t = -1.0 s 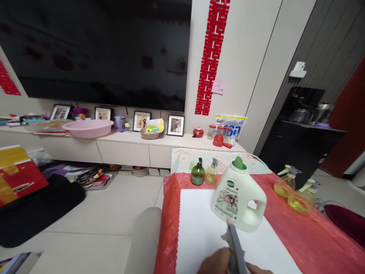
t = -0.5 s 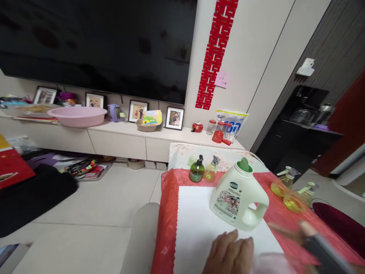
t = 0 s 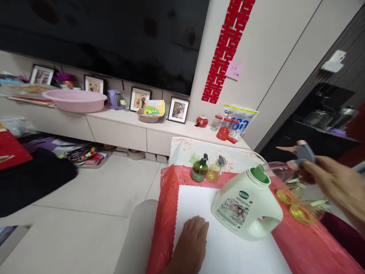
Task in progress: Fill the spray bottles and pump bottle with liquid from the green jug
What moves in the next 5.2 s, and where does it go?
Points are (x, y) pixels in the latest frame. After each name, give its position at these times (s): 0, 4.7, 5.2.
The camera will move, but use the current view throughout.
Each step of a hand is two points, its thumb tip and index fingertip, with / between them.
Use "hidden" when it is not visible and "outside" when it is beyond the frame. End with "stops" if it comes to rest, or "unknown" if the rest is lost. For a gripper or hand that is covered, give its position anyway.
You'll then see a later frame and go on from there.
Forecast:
pink spray bottle with grey trigger: (285, 169) (231, 171) (231, 171)

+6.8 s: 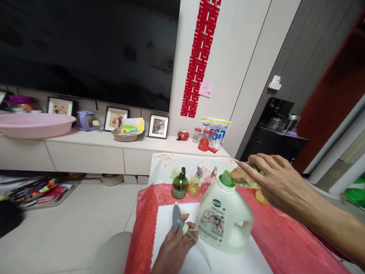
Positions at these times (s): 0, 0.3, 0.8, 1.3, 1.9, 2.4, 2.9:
yellow ribbed spray bottle body: (244, 176) (245, 170) (246, 161) (248, 160) (279, 256) outside outside
grey and green spray head with tube: (180, 221) (180, 222) (181, 222) (180, 222) (167, 215) (168, 220) (178, 228)
left hand: (181, 226)/(186, 217) (182, 227)/(186, 218) (181, 227)/(186, 218) (181, 227)/(186, 218) (170, 215)/(173, 211) (171, 220)/(173, 214) (182, 231)/(184, 221)
right hand: (265, 179)/(241, 164) (260, 173)/(237, 164) (254, 167)/(233, 161) (255, 166)/(234, 162) (279, 266)/(269, 222) outside/(240, 254) outside/(234, 254)

